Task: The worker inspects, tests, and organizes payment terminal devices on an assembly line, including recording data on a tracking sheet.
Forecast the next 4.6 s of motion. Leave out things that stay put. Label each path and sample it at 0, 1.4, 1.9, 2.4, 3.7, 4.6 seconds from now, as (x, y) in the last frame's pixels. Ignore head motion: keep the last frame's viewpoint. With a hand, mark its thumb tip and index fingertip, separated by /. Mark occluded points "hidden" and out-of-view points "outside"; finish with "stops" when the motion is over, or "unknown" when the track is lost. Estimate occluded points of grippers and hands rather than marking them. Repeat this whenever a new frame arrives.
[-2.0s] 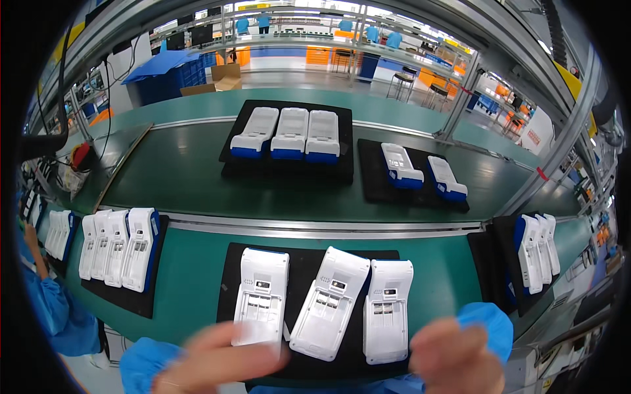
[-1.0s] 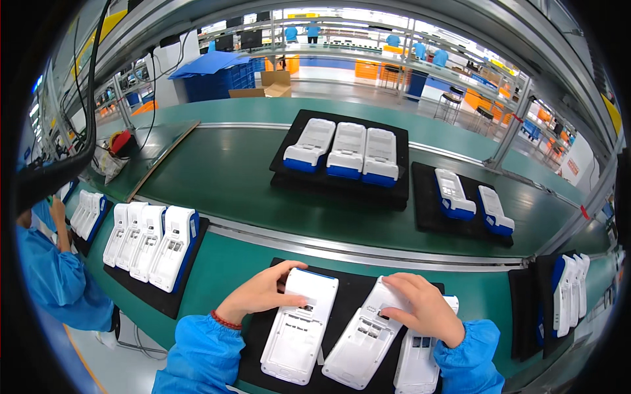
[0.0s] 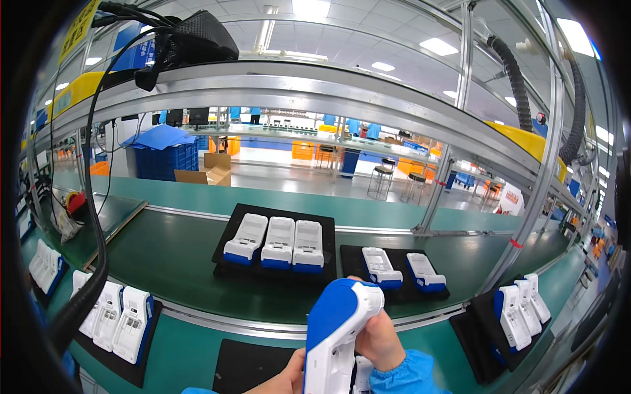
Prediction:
blue and white payment terminal: (335, 345) (339, 345) (340, 343) (333, 341) (241, 337) (241, 341)
left hand: outside/(328, 350) outside/(310, 342) outside/(312, 343) outside/(313, 344) (274, 369)/(246, 334) (260, 374)/(264, 345)
right hand: (379, 316)/(346, 283) (331, 357)/(361, 286) (389, 319)/(359, 291) (376, 302)/(351, 281) (299, 392)/(300, 361) outside/(291, 378)

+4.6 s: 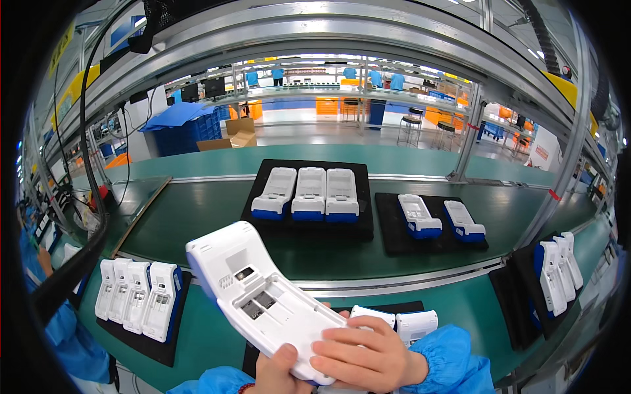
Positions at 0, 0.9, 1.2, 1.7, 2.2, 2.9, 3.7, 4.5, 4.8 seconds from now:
blue and white payment terminal: (271, 305) (291, 308) (339, 303) (347, 319) (341, 323) (310, 331) (316, 328) stops
left hand: (291, 344)/(297, 309) (254, 302)/(313, 292) (286, 320)/(335, 313) (323, 315)/(344, 311) (329, 319)/(347, 311) (334, 355)/(346, 370) (327, 338)/(370, 358) (328, 316)/(377, 342) (325, 312)/(375, 338)
right hand: (327, 377)/(327, 347) (333, 340)/(335, 305) (406, 251)/(373, 231) (394, 310)/(383, 249) (389, 341)/(382, 261) (359, 310)/(356, 253) (363, 287)/(350, 255) (354, 295)/(354, 253) (354, 291)/(354, 253)

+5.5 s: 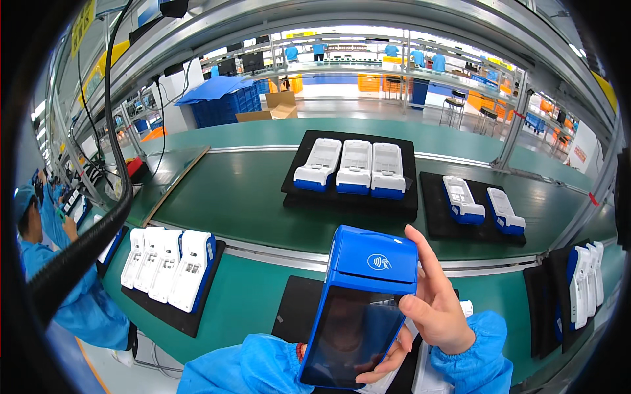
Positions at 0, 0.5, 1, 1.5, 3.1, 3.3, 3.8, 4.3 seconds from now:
blue and white payment terminal: (360, 308) (360, 307) (364, 305) (288, 328) (320, 328) stops
blue and white payment terminal: (386, 369) (386, 369) (386, 369) (382, 342) (422, 330) (424, 333) (403, 324) (405, 322)
left hand: (368, 325)/(411, 361) (367, 308)/(410, 342) (369, 304)/(413, 335) (268, 326)/(274, 321) (406, 391)/(393, 307) outside/(390, 302) (395, 376)/(382, 297) (397, 373)/(378, 298)
right hand: (401, 297)/(412, 227) (399, 292)/(407, 229) (414, 267)/(403, 230) (395, 322)/(403, 289) (439, 315)/(440, 273) (441, 317)/(444, 281) (452, 317)/(439, 266) (466, 275)/(440, 264)

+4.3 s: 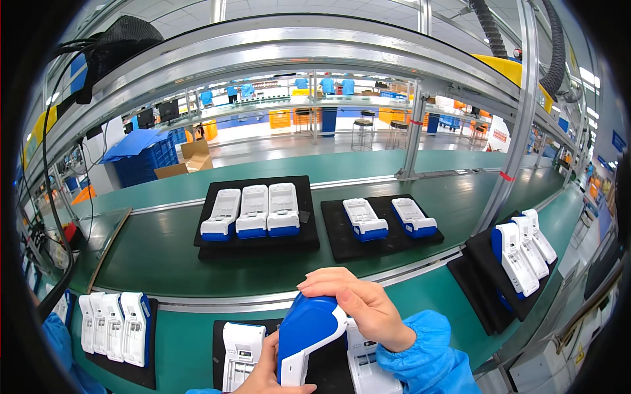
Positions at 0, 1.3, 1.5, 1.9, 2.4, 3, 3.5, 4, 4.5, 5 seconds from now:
blue and white payment terminal: (304, 345) (290, 347) (286, 345) (279, 340) (281, 330) (286, 326) (274, 323) (274, 330) (277, 330) (280, 327)
left hand: (319, 390)/(284, 328) (275, 341)/(292, 332) (273, 338)/(292, 330) (272, 326)/(292, 333) (255, 327)/(279, 316) (241, 325)/(269, 318) (265, 336)/(276, 312) (268, 337)/(270, 306) (269, 336)/(272, 305) (273, 333)/(270, 305)
right hand: (335, 296)/(308, 291) (312, 355)/(298, 289) (309, 345)/(297, 279) (310, 314)/(303, 260) (302, 295)/(300, 259) (294, 298)/(292, 285) (301, 333)/(301, 274) (291, 358)/(289, 304) (294, 357)/(294, 300) (284, 381)/(293, 299)

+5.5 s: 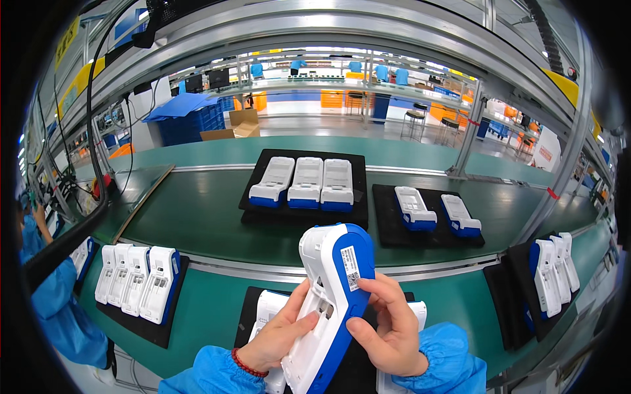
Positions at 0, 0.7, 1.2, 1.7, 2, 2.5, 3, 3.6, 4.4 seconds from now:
right hand: (347, 329)/(358, 283) (348, 344)/(353, 300) unknown

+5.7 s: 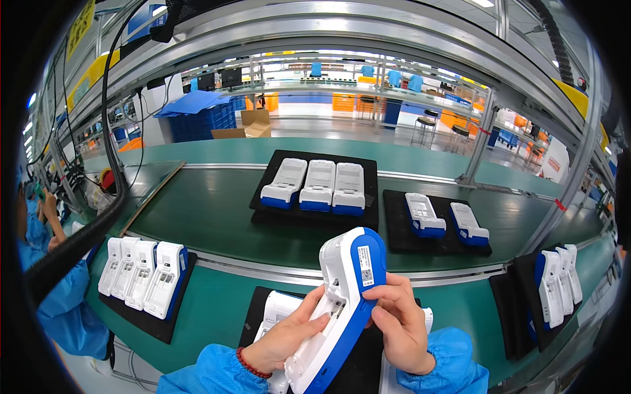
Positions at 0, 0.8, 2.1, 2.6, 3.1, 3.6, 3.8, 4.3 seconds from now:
blue and white payment terminal: (339, 309) (355, 342) (340, 332) stops
blue and white payment terminal: (402, 360) (408, 352) (406, 331) (375, 339) (371, 348) (366, 346) (366, 342) (362, 338)
left hand: (329, 315)/(329, 288) (340, 364)/(331, 322) outside/(378, 341) (352, 365)/(343, 334) (345, 353)/(365, 352) (343, 351)/(361, 352) (346, 353)/(362, 350) (345, 343)/(355, 342)
right hand: (377, 311)/(366, 294) (415, 336)/(415, 308) (416, 315)/(416, 269) (402, 347)/(402, 293) (409, 341)/(401, 298) (403, 320)/(398, 283) (404, 312)/(398, 278) (393, 299)/(390, 266)

